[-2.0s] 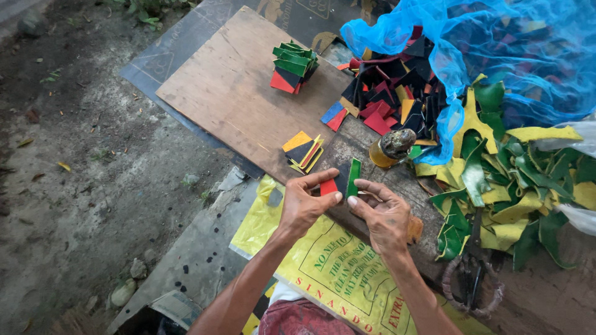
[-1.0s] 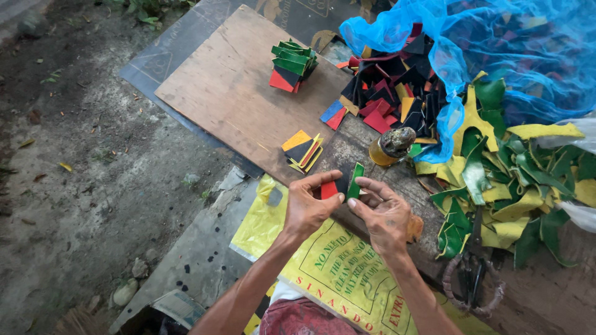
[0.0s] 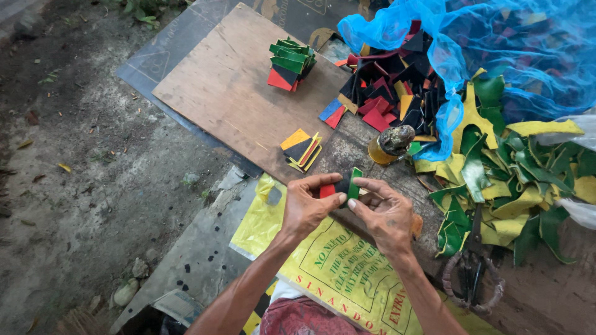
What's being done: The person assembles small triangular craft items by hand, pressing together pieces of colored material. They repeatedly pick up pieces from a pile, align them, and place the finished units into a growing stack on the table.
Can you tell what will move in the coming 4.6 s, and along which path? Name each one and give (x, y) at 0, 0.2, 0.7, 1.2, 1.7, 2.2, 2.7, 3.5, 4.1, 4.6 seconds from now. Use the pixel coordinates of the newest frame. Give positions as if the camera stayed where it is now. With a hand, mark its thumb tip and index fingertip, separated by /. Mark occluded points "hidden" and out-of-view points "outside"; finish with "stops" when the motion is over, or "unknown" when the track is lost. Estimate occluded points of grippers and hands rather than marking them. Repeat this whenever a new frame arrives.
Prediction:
red and black patch: (333, 189) (333, 191) (332, 199) (331, 202) (327, 210) (326, 211) (327, 213) (329, 217) (330, 219) (333, 205)
green leather strip: (354, 185) (354, 188) (351, 198) (350, 198) (346, 205) (342, 204) (344, 206) (347, 207) (347, 211) (350, 200)
right hand: (351, 203)/(355, 180) (353, 203)/(356, 180) (356, 201)/(358, 180) (355, 200)/(357, 180) (354, 203)/(353, 189) (352, 200)/(353, 187) (353, 199)/(352, 186) (354, 197)/(354, 188) (350, 194)/(365, 181) (359, 184)/(353, 182)

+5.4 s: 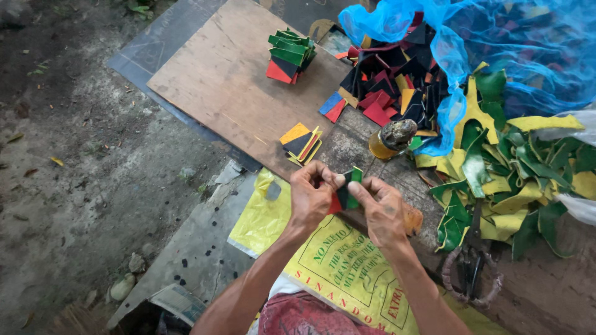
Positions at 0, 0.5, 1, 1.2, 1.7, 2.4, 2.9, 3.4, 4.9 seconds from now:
red and black patch: (338, 197) (339, 186) (337, 179) (337, 186) (289, 84) (278, 81) stops
green leather strip: (354, 188) (359, 179) (355, 171) (355, 169) (289, 63) (283, 64) stops
orange and black patch: (296, 139) (296, 139) (296, 139) (296, 139) (296, 139) (296, 139) (301, 139) (298, 136) (302, 171)
left hand: (341, 176)/(330, 182) (342, 180)/(333, 168) (343, 178)/(334, 165) (343, 176)/(337, 170) (282, 79)/(282, 75) (259, 92)/(256, 92) (296, 160)/(298, 126) (298, 134)/(299, 124) (309, 167)/(306, 155)
right hand: (351, 187)/(351, 187) (357, 186)/(351, 189) (357, 190)/(353, 193) (356, 190)/(355, 195) (381, 185)/(384, 169) (386, 189)/(386, 192) (327, 161)/(320, 140) (317, 163)/(307, 148) (324, 180)/(322, 159)

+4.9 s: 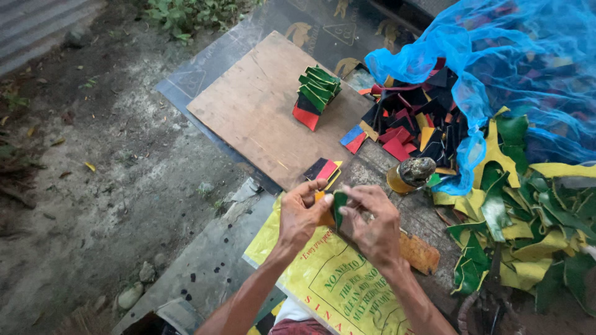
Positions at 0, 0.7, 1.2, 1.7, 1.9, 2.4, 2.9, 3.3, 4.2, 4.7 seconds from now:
orange and black patch: (321, 198) (334, 203) (350, 208) (351, 206) (352, 206) (351, 206) (352, 207) (352, 209) (353, 216) (355, 217)
green leather triangle: (339, 207) (374, 207) (372, 209) (372, 205) (372, 205) (371, 206) (372, 207) (373, 208) (371, 216) (373, 224)
left hand: (330, 197)/(327, 184) (341, 212)/(341, 200) (353, 217)/(355, 196) (355, 216)/(356, 193) (355, 215)/(355, 193) (356, 216)/(356, 194) (360, 222)/(356, 195) (362, 222)/(358, 196) (362, 217)/(364, 199) (366, 223)/(366, 206)
right hand: (344, 211)/(345, 190) (381, 224)/(391, 214) (372, 226)/(376, 209) (371, 223)/(376, 204) (370, 222)/(376, 203) (370, 224)/(374, 204) (368, 227)/(372, 205) (368, 227)/(372, 205) (373, 228)/(377, 209) (377, 226)/(378, 209)

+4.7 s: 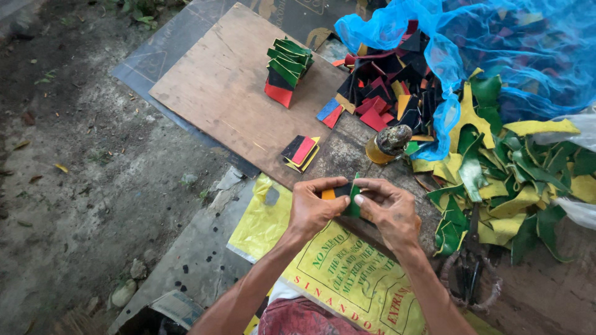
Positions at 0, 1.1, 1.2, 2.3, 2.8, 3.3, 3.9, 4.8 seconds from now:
orange and black patch: (335, 194) (335, 201) (336, 203) (334, 206) (334, 209) (339, 206) (335, 203) (334, 202)
left hand: (347, 198)/(346, 182) (346, 192)/(343, 179) (347, 191)/(344, 181) (348, 191)/(344, 184) (348, 195)/(344, 187) (350, 194)/(346, 187) (344, 188)/(340, 183) (325, 182)/(322, 162)

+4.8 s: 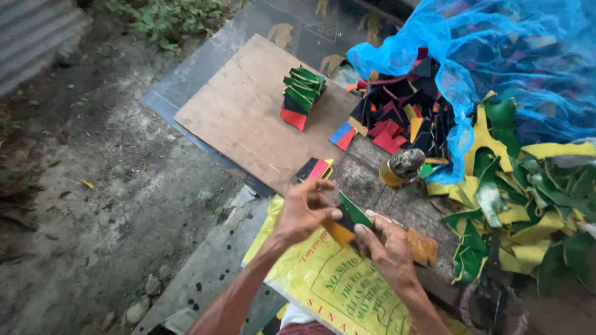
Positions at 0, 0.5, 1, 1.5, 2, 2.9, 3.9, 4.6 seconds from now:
orange and black patch: (340, 226) (297, 114) (290, 114) stops
green leather triangle: (355, 212) (298, 97) stops
black and pinkish-red patch: (314, 169) (314, 169) (314, 169) (313, 167) (320, 184) (333, 216) hidden hidden
curved green leather piece: hidden hidden hidden hidden (297, 150) (349, 211) (370, 199) (367, 204)
left hand: (331, 205)/(328, 184) (291, 103)/(275, 92) (307, 185)/(307, 154) (303, 170)/(311, 161) (290, 147)/(291, 134) (334, 204)/(340, 193) (364, 212)/(369, 203) (369, 204)/(366, 199)
right hand: (360, 225)/(356, 215) (370, 229)/(374, 222) (351, 203)/(348, 186) (335, 195)/(330, 171) (310, 181)/(310, 176) (351, 218)/(356, 191) (389, 211)/(392, 210) (379, 216)/(380, 204)

